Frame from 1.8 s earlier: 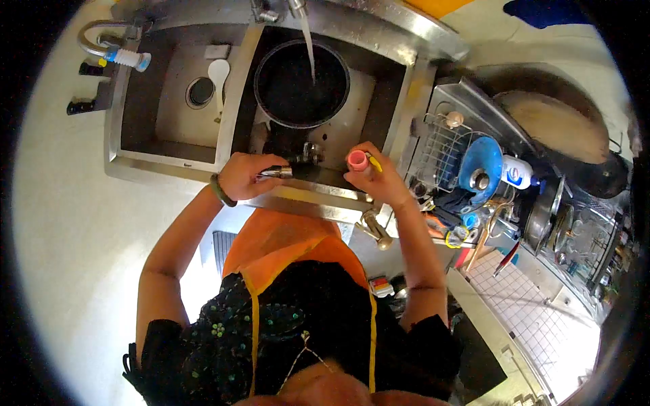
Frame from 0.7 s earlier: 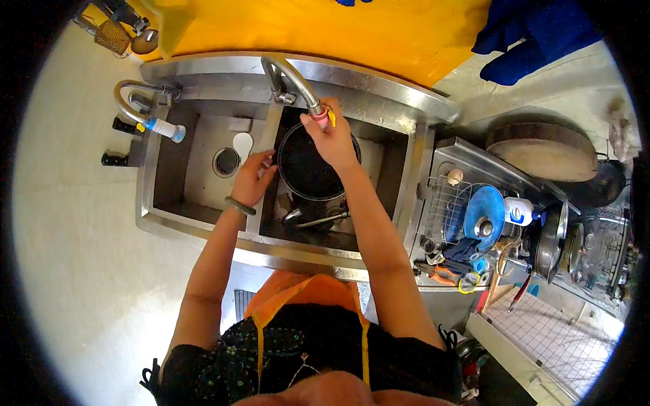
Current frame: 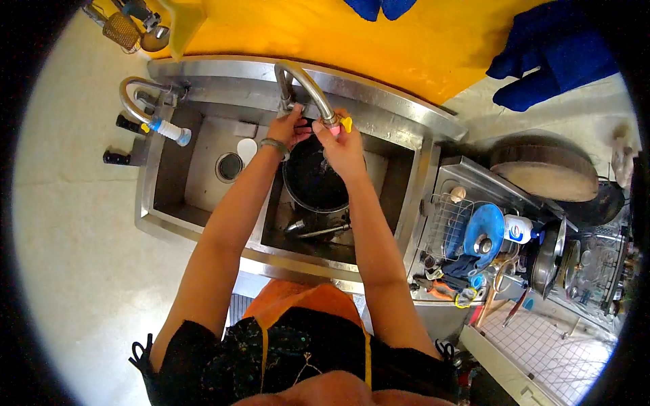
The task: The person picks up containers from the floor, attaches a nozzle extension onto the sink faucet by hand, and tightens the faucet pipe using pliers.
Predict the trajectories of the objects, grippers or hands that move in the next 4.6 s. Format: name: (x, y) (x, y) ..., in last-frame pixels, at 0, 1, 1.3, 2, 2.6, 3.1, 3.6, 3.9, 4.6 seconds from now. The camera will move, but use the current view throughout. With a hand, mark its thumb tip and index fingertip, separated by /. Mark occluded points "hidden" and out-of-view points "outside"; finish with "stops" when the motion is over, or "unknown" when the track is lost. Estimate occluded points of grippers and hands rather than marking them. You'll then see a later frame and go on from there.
steel gooseneck faucet: (304, 78) (313, 96) (311, 96) (329, 103) (301, 75) stops
left hand: (300, 106)/(303, 117) (336, 68)/(316, 80) (330, 67)/(315, 76) (347, 72)/(334, 76) (315, 121)/(323, 115) (313, 119)/(334, 110) (321, 125)/(337, 118) (318, 122)/(330, 114) (318, 121)/(328, 118)
right hand: (315, 125)/(321, 118) (312, 121)/(327, 110) (305, 122)/(318, 108) (332, 123)/(338, 112) (326, 131)/(341, 112) (342, 132)/(352, 126) (349, 118)/(345, 132) (342, 126)/(353, 129) (346, 121)/(348, 134)

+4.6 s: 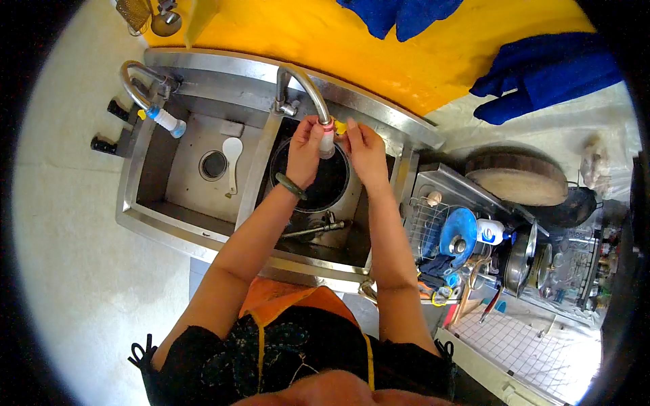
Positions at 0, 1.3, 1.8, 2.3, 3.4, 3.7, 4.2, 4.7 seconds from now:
steel gooseneck faucet: (304, 78) (304, 78) (310, 88) (314, 94) (305, 76) stops
left hand: (319, 123)/(327, 121) (313, 122)/(322, 120) (321, 73)/(314, 72) (321, 67)/(312, 74) (326, 128)/(326, 115) (323, 126)/(327, 117) stops
right hand: (344, 125)/(344, 137) (326, 135)/(338, 123) (320, 130)/(328, 124) (336, 117)/(317, 123) (347, 125)/(343, 119) (347, 124)/(348, 119) stops

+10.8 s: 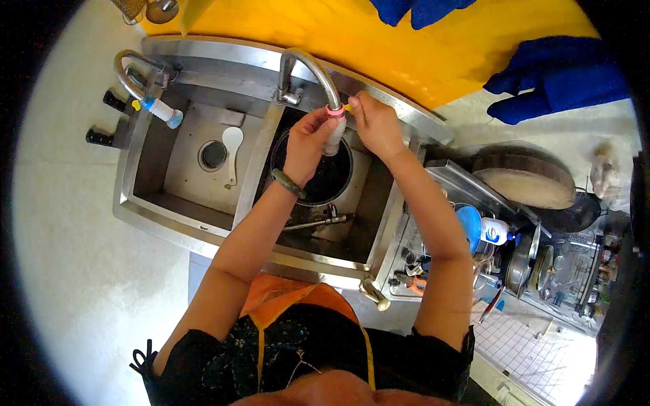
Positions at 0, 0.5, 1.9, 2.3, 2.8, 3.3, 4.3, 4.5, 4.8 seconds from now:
left hand: (335, 120)/(337, 111) (335, 121)/(338, 111) (331, 123)/(335, 115) (330, 124)/(333, 115) (329, 125)/(332, 117) (329, 123)/(332, 113) (286, 122)/(293, 106) (286, 142)/(290, 127) (306, 152)/(310, 137)
right hand: (347, 103)/(358, 106) (353, 118)/(361, 108) (351, 117)/(357, 110) (349, 100)/(347, 122) (351, 119)/(349, 108) (345, 102)/(353, 110) (338, 151)/(319, 156) (333, 151)/(315, 150) (317, 146)/(303, 144)

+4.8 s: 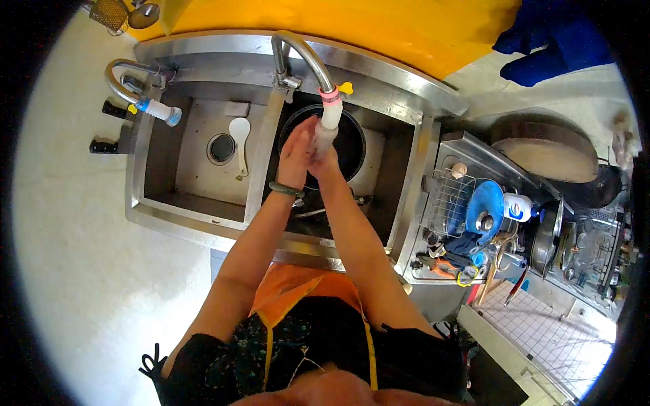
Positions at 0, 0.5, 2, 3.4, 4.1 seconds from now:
left hand: (310, 132)/(313, 118) (357, 115)/(348, 111) (348, 137)/(348, 132) (291, 102)/(282, 99) (300, 167)/(301, 157)
right hand: (325, 127)/(310, 126) (343, 126)/(327, 121) (318, 132)/(325, 140) (338, 141)/(331, 140) (327, 114)/(317, 113)

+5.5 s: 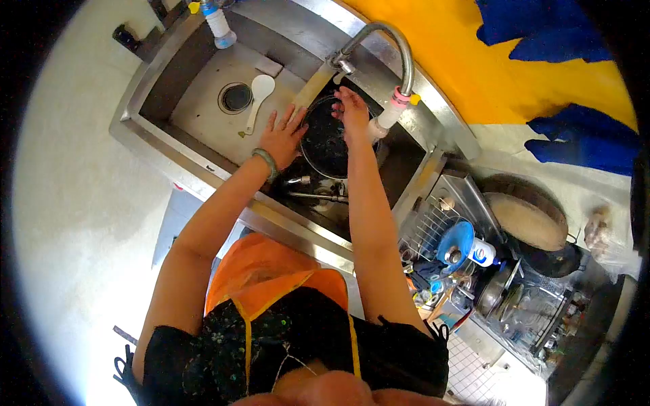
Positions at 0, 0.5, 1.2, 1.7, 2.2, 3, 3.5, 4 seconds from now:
pink and white nozzle extension with yellow clamp key: (391, 113) (391, 113) (391, 113) (389, 115) (391, 116) (403, 108) stops
right hand: (345, 91)/(341, 89) (358, 62)/(353, 61) (389, 131)/(382, 130) (399, 99)/(405, 103) (405, 98)/(408, 103) (417, 91)/(416, 97) stops

